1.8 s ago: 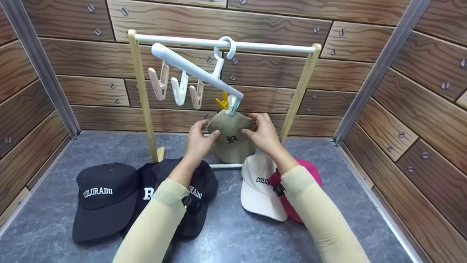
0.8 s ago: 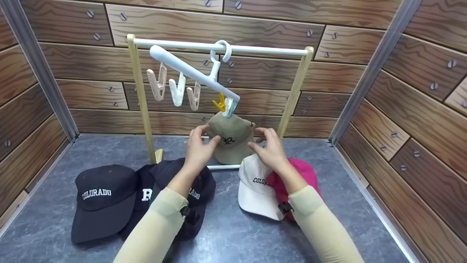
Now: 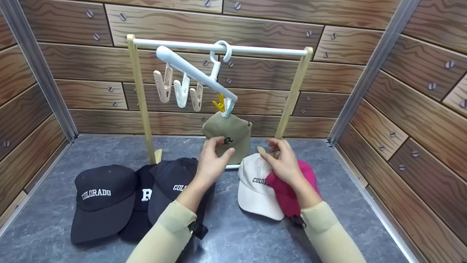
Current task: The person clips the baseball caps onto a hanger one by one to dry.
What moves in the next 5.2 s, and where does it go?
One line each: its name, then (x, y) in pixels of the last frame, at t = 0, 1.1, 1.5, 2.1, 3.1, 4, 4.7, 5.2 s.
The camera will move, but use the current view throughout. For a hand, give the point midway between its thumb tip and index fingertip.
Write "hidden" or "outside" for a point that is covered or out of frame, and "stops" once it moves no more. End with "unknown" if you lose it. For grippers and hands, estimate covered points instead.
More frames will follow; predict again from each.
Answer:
pink baseball cap: (292, 191) (292, 191) (292, 191) (292, 191) (298, 184) stops
left hand: (236, 147) (265, 166) (273, 172) (279, 176) (286, 180) (285, 181) (283, 180) (286, 183)
right hand: (270, 150) (289, 156) (295, 157) (303, 159) (305, 164) (305, 166) (304, 165) (301, 164)

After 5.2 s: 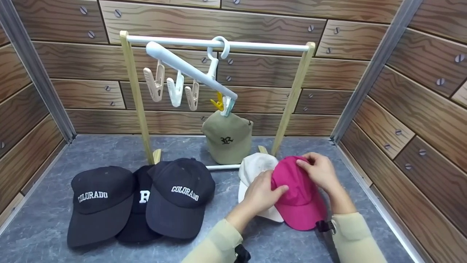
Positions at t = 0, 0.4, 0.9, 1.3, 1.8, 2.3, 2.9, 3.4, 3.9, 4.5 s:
pink baseball cap: (298, 192) (297, 193) (295, 193) (291, 192) (284, 193) (272, 193) (264, 193) (256, 191) (250, 190) (243, 187)
left hand: (288, 183) (289, 184) (285, 184) (283, 180) (277, 179) (267, 177) (256, 178) (247, 175) (242, 175) (234, 171)
right hand: (303, 163) (300, 163) (297, 162) (298, 161) (296, 162) (290, 164) (282, 165) (276, 163) (269, 162) (261, 160)

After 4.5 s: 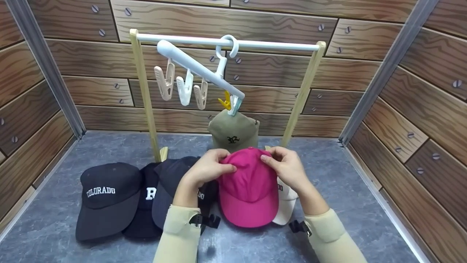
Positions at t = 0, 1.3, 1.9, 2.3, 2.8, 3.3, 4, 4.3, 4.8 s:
pink baseball cap: (249, 187) (241, 179) (242, 176) (240, 167) (232, 161) (227, 157) (224, 153) (223, 151) (223, 148)
left hand: (240, 171) (240, 157) (242, 154) (239, 146) (232, 137) (227, 133) (224, 127) (225, 125) (226, 122)
right hand: (268, 160) (257, 152) (259, 149) (256, 142) (249, 135) (245, 132) (241, 127) stops

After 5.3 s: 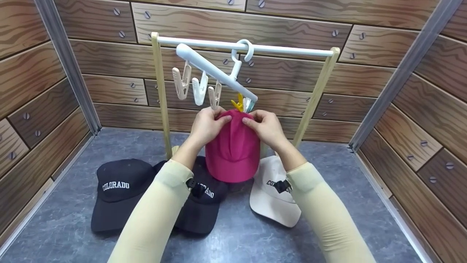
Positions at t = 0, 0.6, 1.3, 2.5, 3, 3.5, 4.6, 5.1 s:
white hanger with clips: (217, 75) (217, 75) (217, 75) (218, 74) (220, 74) (220, 76) (235, 72) (238, 73)
right hand: (251, 124) (250, 125) (253, 116) (251, 111) (251, 112) (251, 110) (253, 112) (254, 113)

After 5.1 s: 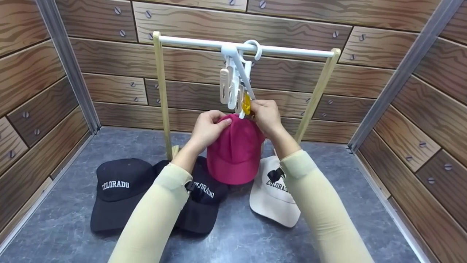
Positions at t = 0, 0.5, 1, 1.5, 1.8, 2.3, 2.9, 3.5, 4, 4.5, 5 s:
white hanger with clips: (239, 73) (240, 71) (241, 71) (239, 72) (237, 71) (236, 73) (230, 73) (229, 73) (237, 73) stops
left hand: (237, 125) (241, 123) (242, 121) (243, 122) (243, 122) (243, 124) (240, 126) (235, 128) (233, 128) (231, 130) (231, 133)
right hand: (255, 113) (255, 113) (256, 113) (255, 114) (256, 114) (257, 113) (255, 112) (257, 114) (264, 120) (266, 128) (268, 138)

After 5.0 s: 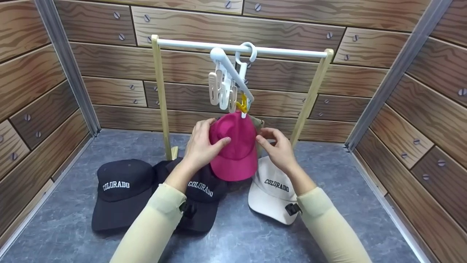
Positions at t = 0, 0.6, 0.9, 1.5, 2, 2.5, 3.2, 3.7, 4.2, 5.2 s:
left hand: (229, 133) (229, 140) (231, 142) (244, 149) (256, 157) (266, 165) (273, 172) stops
right hand: (265, 137) (267, 146) (269, 149) (275, 154) (281, 157) (286, 157) (292, 161) (298, 162) (298, 163) (294, 168)

